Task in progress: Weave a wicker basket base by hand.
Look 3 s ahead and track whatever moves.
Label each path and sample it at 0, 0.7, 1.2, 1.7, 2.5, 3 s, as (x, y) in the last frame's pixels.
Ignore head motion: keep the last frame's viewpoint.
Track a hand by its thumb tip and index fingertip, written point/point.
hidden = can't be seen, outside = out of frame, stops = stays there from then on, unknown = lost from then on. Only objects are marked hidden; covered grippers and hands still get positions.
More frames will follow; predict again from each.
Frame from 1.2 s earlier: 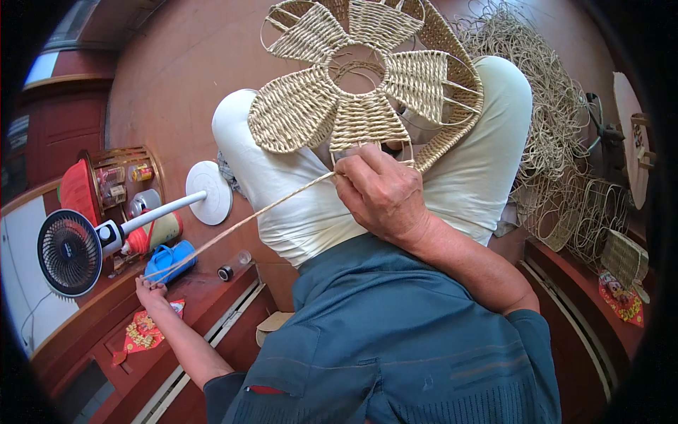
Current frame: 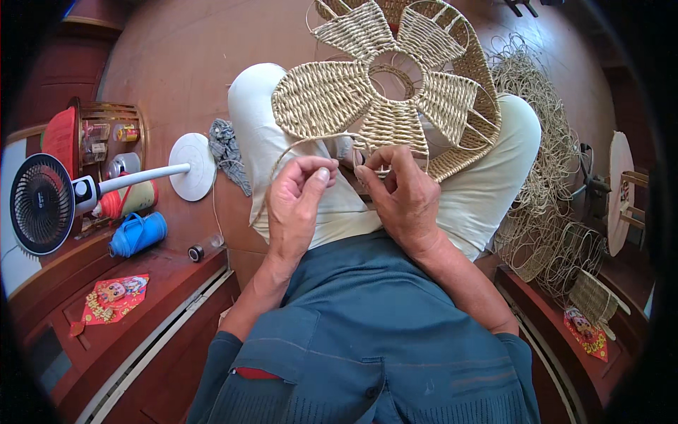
long twisted straw weaving cord: (284, 155) (290, 181) (251, 166) (228, 150) (259, 171) (264, 174)
left hand: (320, 171)/(323, 155) (339, 164)/(341, 143) (121, 151)/(135, 116) unknown
right hand: (363, 170)/(378, 161) (360, 176)/(365, 162) (347, 182)/(354, 172) (376, 160)/(384, 157) (386, 154)/(396, 154) (393, 167)/(386, 142)

